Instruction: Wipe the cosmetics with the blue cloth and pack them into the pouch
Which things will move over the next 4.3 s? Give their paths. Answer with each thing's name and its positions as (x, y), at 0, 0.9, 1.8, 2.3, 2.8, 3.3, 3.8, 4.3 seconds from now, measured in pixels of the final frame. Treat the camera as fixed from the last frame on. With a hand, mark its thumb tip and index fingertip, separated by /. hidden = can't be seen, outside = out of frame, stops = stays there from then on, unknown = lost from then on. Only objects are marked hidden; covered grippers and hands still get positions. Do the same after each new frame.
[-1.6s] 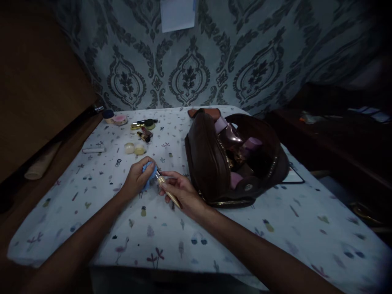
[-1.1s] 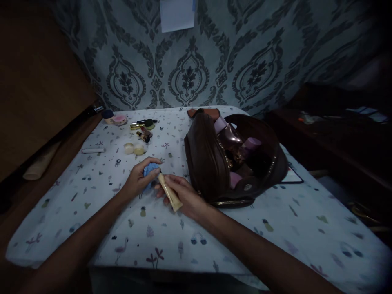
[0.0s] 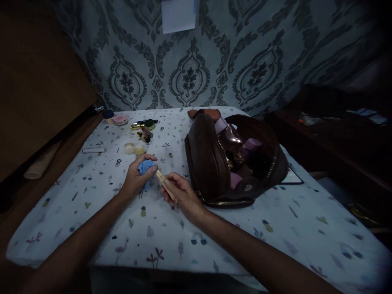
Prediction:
blue cloth: (146, 169) (144, 169) (141, 173) (145, 169) (154, 183) (155, 183) (153, 181) (145, 186)
beige cosmetic tube with silver cap: (164, 185) (162, 182) (163, 181) (163, 180) (165, 177) (163, 174) (160, 173) (149, 193)
left hand: (157, 166)/(154, 162) (156, 165)/(153, 161) (143, 155)/(154, 159) (153, 160)/(154, 156) (162, 168)/(171, 167) (165, 171)/(171, 169) (163, 168)/(165, 165) (160, 186)/(162, 189)
right hand: (162, 178)/(163, 182) (163, 179)/(158, 187) (165, 177)/(162, 187) (164, 176)/(163, 184) (167, 175)/(165, 183) (163, 178)/(165, 184) (159, 183)/(164, 183) (164, 177)/(163, 170)

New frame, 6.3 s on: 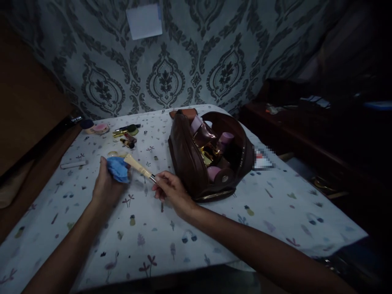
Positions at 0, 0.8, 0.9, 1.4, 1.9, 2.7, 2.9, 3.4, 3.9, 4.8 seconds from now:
blue cloth: hidden (140, 174) (139, 175) (136, 174) (135, 182) (202, 197) (199, 196) (196, 198) (201, 196) (201, 195)
beige cosmetic tube with silver cap: (140, 168) (139, 166) (139, 165) (139, 167) (140, 176) (254, 162) (257, 152) (224, 127) (201, 131) hidden
right hand: (153, 176)/(155, 181) (151, 185)/(153, 184) (149, 184)/(153, 184) (151, 179)/(153, 185) (160, 200)/(163, 197) (293, 178)/(287, 171) (281, 158)/(285, 152) (235, 119)/(222, 112) (199, 134)/(203, 127) (190, 130)/(190, 128)

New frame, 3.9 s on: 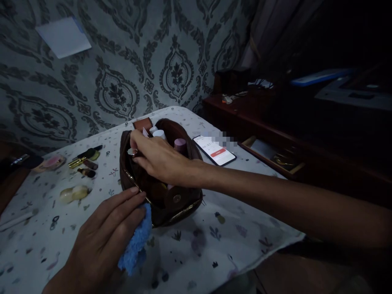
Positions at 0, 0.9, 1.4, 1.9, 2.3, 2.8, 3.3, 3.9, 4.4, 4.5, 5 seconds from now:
left hand: (132, 233)/(150, 210) (124, 228)/(147, 210) (124, 231)/(147, 212) stops
right hand: (135, 155)/(133, 150) (130, 151)/(132, 147) (130, 153)/(127, 148) (130, 151)/(128, 148) (132, 145)/(130, 141) (128, 146)/(130, 145) (136, 147)/(131, 144) (133, 144)/(129, 139) (129, 146)/(126, 131) (127, 139)/(127, 129) (135, 97)/(130, 92)

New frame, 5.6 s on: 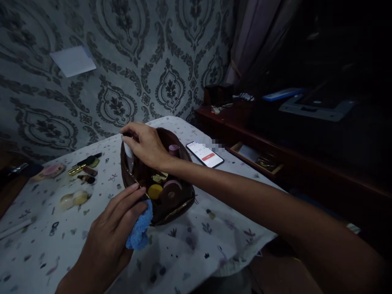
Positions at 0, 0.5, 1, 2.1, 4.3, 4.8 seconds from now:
blue cloth: (140, 227) (140, 227) (138, 229) (60, 196) (42, 246) (82, 225)
slim white cosmetic stick: (15, 229) (15, 229) (15, 229) (15, 229) (54, 229) (94, 206)
white squeeze tube: (129, 154) (131, 165) stops
left hand: (127, 224)/(148, 206) (127, 224)/(148, 207) (127, 226)/(147, 209) (67, 197)/(67, 195) (41, 252)/(45, 235) (81, 228)/(84, 210)
right hand: (124, 136)/(119, 136) (134, 151)/(133, 150) unknown

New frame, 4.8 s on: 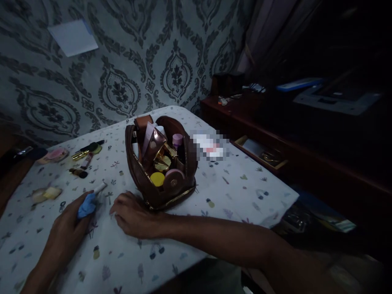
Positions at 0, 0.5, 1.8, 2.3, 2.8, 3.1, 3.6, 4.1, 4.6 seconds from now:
blue cloth: (87, 206) (102, 213) hidden hidden (93, 195) (97, 197) (95, 199) (97, 206) (92, 207)
slim white cosmetic stick: (99, 189) (113, 198) (106, 210) (106, 207) (98, 212) (97, 220) (93, 218) (109, 201) (106, 198)
left hand: (87, 209)/(89, 193) (103, 215)/(111, 200) unknown
right hand: (116, 218)/(112, 218) (126, 214)/(113, 202) (107, 218)/(109, 215) (106, 223)/(109, 217) (93, 204)/(104, 214) (91, 210)/(103, 217) (88, 223)/(105, 204) (99, 206)/(113, 200) (106, 195)/(115, 191)

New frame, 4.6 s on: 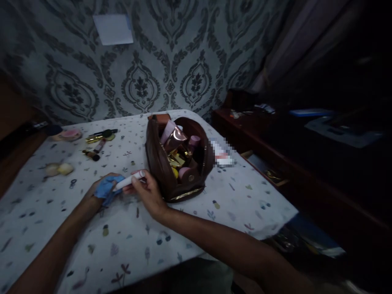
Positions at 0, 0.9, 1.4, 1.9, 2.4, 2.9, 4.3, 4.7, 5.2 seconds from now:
blue cloth: (107, 188) (112, 195) (103, 190) (113, 202) (101, 193) hidden (151, 181) (109, 151) (110, 136)
slim white cosmetic stick: (129, 180) (130, 179) (125, 182) (123, 195) (136, 198) (205, 152) (163, 142) hidden hidden
left hand: (118, 178)/(121, 181) (123, 186)/(129, 183) (115, 175)/(114, 194) (121, 187)/(124, 178) (114, 167)/(116, 182) unknown
right hand: (128, 177)/(132, 177) (121, 181)/(128, 181) (117, 186)/(119, 181) (116, 205)/(120, 204) (133, 206)/(134, 194) (214, 145)/(212, 141) (164, 144)/(161, 142) (174, 142)/(164, 139) (125, 204)/(113, 207)

